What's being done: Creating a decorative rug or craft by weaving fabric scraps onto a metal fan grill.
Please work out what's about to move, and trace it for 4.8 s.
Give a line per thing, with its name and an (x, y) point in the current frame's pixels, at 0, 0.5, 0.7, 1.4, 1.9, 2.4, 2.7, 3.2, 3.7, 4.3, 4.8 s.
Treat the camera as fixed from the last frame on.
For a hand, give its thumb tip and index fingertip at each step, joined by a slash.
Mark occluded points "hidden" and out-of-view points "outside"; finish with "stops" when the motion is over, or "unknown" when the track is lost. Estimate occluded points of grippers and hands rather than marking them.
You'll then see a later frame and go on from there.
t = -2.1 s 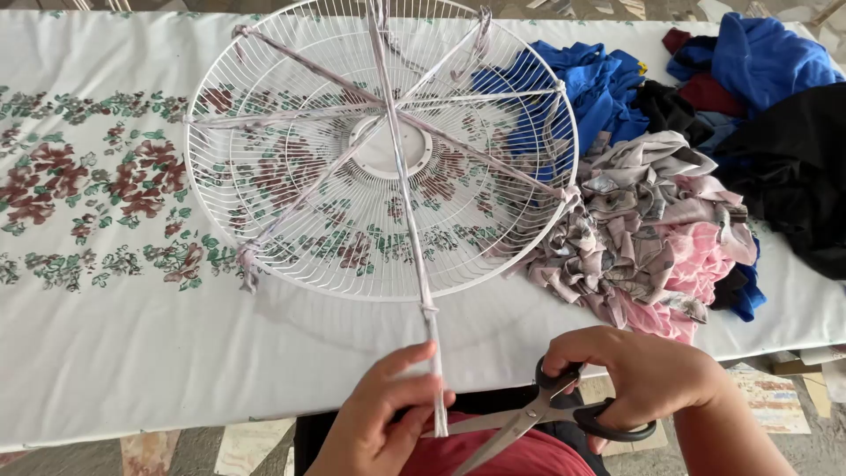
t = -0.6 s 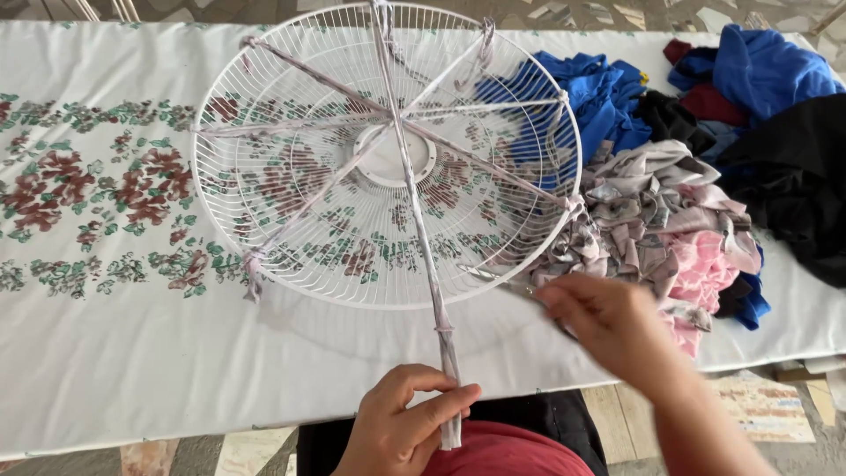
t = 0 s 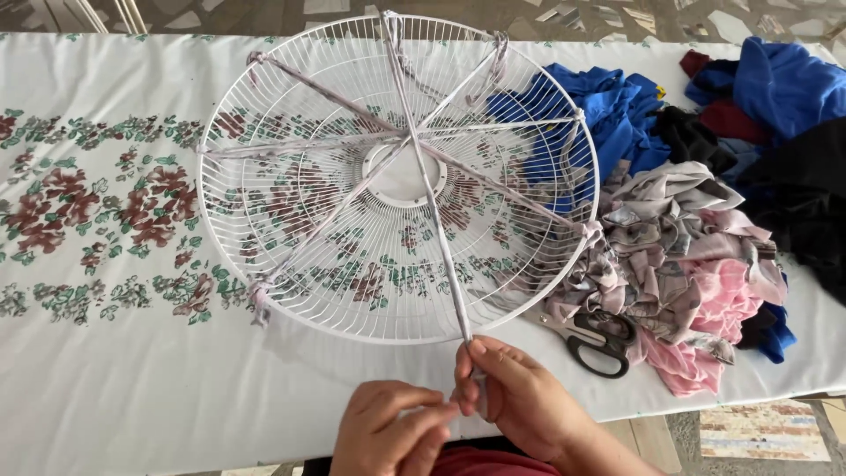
thin grey-lilac fabric strip: (438, 225) (474, 192) (512, 127) (400, 91) (394, 90) (449, 99) (441, 197) (436, 218) (439, 206) (437, 205) (427, 217)
left hand: (450, 434)/(451, 416) (447, 350)/(451, 330) (448, 288)/(452, 245) (400, 147)/(398, 145) (412, 146)/(406, 141) (442, 197)/(444, 220) (449, 333)/(442, 347) (481, 397)/(471, 396) (452, 252)/(426, 221) (441, 249)/(441, 249) (471, 404)/(476, 428)
right hand: (477, 346)/(463, 372) (533, 305)/(505, 326) (571, 216)/(547, 189) (412, 121)/(414, 113) (412, 128)/(412, 121) (489, 90)/(482, 87) (500, 340)/(492, 335) (483, 334)/(480, 342) (476, 383)/(490, 393) (450, 430)/(450, 430) (456, 417)/(458, 424)

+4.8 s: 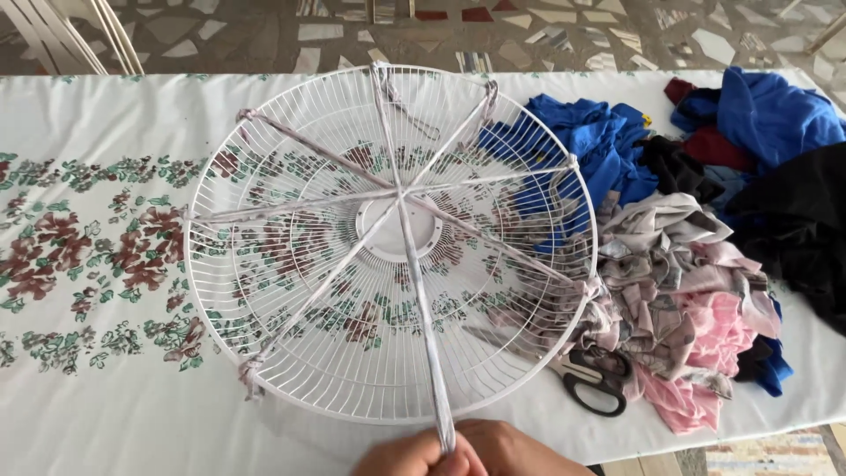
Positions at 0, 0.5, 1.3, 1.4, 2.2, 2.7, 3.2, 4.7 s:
white wire fan grill: (394, 235) (394, 235) (394, 235) (394, 235) (385, 219) stops
left hand: (463, 458)/outside (461, 450)/(468, 460) outside/(455, 472) (430, 457)/(429, 452) (426, 404)/(430, 382) (420, 412)/(422, 404) (388, 409)/(398, 392) (436, 405)/(436, 392)
right hand: outside outside (466, 405)/(456, 430) (469, 410)/(458, 435) (452, 423)/(460, 449) (466, 423)/(473, 454) (455, 420)/(459, 445) (451, 414)/(443, 425)

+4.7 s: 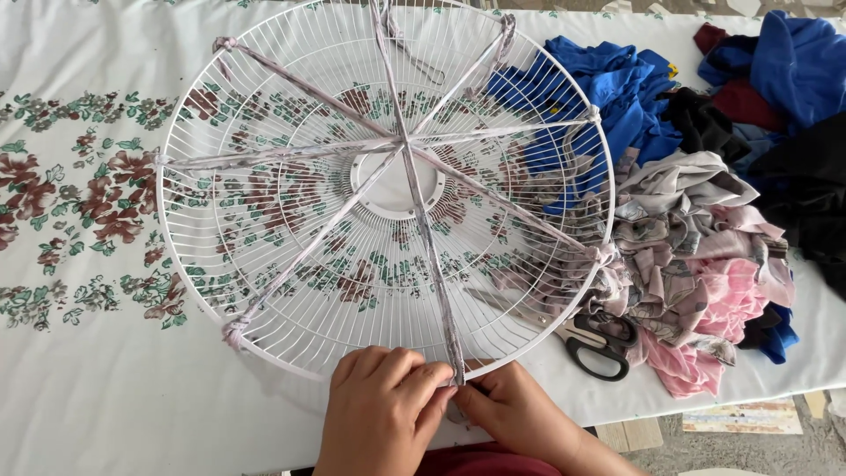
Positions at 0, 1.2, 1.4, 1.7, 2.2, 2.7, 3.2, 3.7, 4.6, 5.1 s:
thin grey-lilac fabric strip: (423, 218) (404, 215) (405, 212) (407, 212) (413, 213) (418, 210) (415, 220) (409, 218) stops
left hand: (445, 387)/(447, 375) (415, 381)/(397, 389) (406, 379)/(395, 386) (403, 382)/(401, 385) (405, 401)/(418, 369) (451, 366)/(433, 357) (419, 374)/(413, 371) (418, 373)/(414, 352) (393, 364)/(400, 346) (395, 363)/(403, 326)
right hand: (456, 394)/(448, 404) (437, 367)/(424, 375) (436, 364)/(420, 370) (441, 358)/(437, 369) (457, 340)/(469, 339) (465, 334)/(468, 331) (451, 338)/(434, 332) (384, 328)/(383, 322) (426, 323)/(418, 331) (414, 327)/(421, 341)

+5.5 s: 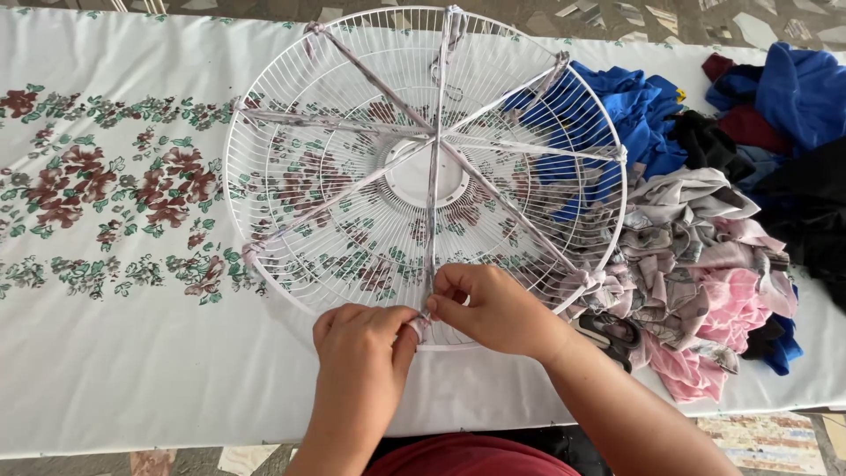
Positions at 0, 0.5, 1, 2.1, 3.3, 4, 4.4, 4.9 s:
left hand: (412, 334)/(414, 322) (418, 335)/(420, 322) (421, 338)/(427, 318) (429, 344)/(420, 317) (435, 352)/(431, 342) (428, 355)/(422, 345) (433, 356)/(425, 349) (435, 363)/(423, 355)
right hand: (434, 306)/(442, 314) (444, 344)/(438, 335) (443, 325)/(457, 332) (451, 314)/(446, 311) (457, 333)/(457, 329) (453, 332)/(450, 323) (458, 342)/(449, 338) (455, 341)/(455, 340)

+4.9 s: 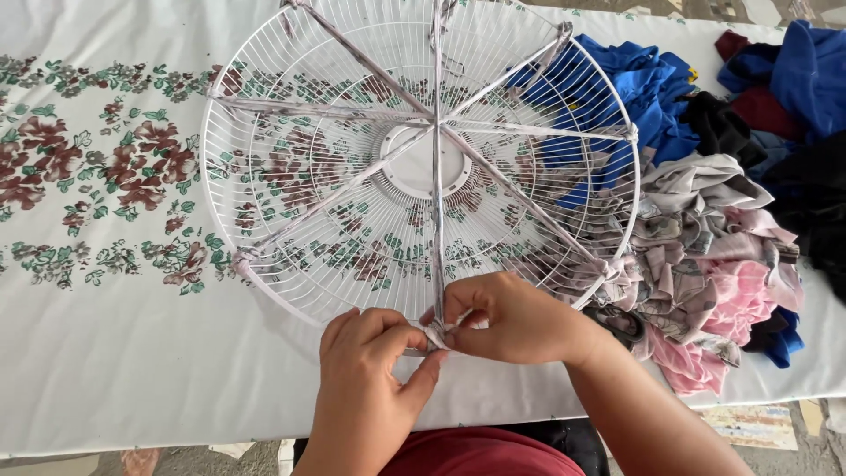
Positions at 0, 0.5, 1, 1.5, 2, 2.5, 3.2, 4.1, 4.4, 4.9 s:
white wire fan grill: (422, 165) (418, 167) (421, 167) (417, 166) (417, 164) (418, 167) (422, 169) (425, 156) (434, 156) (433, 120)
thin grey-lilac fabric strip: (438, 198) (425, 198) (433, 199) (435, 198) (440, 196) (445, 199) (443, 199) (435, 189) (445, 127) (445, 127)
left hand: (436, 364)/(424, 357) (435, 362)/(425, 347) (425, 362)/(418, 349) (449, 365)/(443, 364) (452, 354)/(447, 354) (459, 361)/(451, 348) (456, 320)/(447, 315) (423, 336)/(447, 325) (368, 351)/(414, 320) (454, 333)/(474, 286)
right hand: (457, 340)/(458, 340) (449, 321)/(433, 322) (446, 348)/(463, 349) (464, 336)/(457, 308) (489, 346)/(483, 350) (476, 370)/(482, 369) (466, 405)/(470, 401) (489, 371)/(480, 366) (539, 310)/(490, 309) (526, 324)/(492, 313)

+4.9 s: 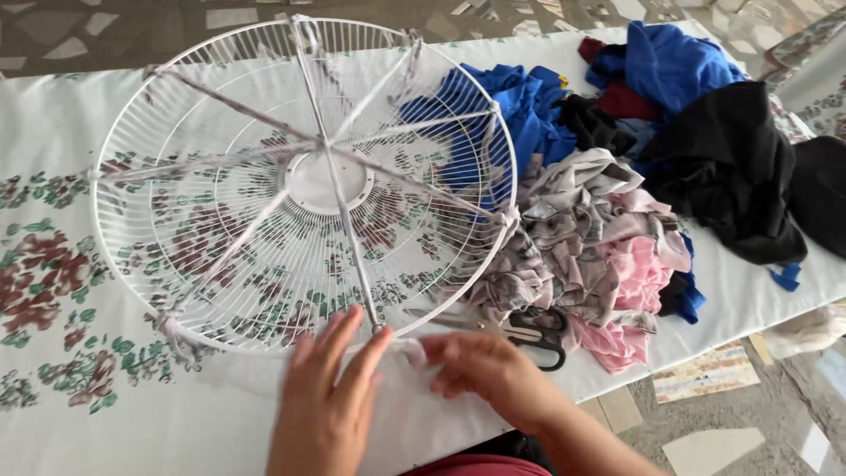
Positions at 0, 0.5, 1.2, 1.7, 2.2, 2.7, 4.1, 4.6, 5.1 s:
white wire fan grill: (311, 182) (295, 161) stops
black-handled scissors: (513, 332) (513, 332) (513, 332) (513, 332) (513, 332) (513, 332) (513, 332) (513, 332) (465, 319)
wide grey floral fabric strip: hidden (487, 283) (430, 324) (429, 320) (396, 359) (381, 367) (335, 370) (394, 333) (376, 365)
left hand: (382, 380)/(385, 332) (380, 320)/(373, 289) (367, 361)/(354, 334) (386, 364)/(385, 349) (385, 401)/(396, 362) (327, 363)/(328, 348) (172, 387)/(161, 361) (340, 385)/(334, 367) (325, 382)/(328, 371)
right hand: (452, 352)/(421, 348) (514, 293)/(521, 276) (515, 294)/(515, 257) (498, 295)/(490, 275) (414, 410)/(398, 390) (484, 355)/(480, 328) (511, 283)/(487, 256) (522, 285)/(497, 266) (466, 323)/(452, 304)

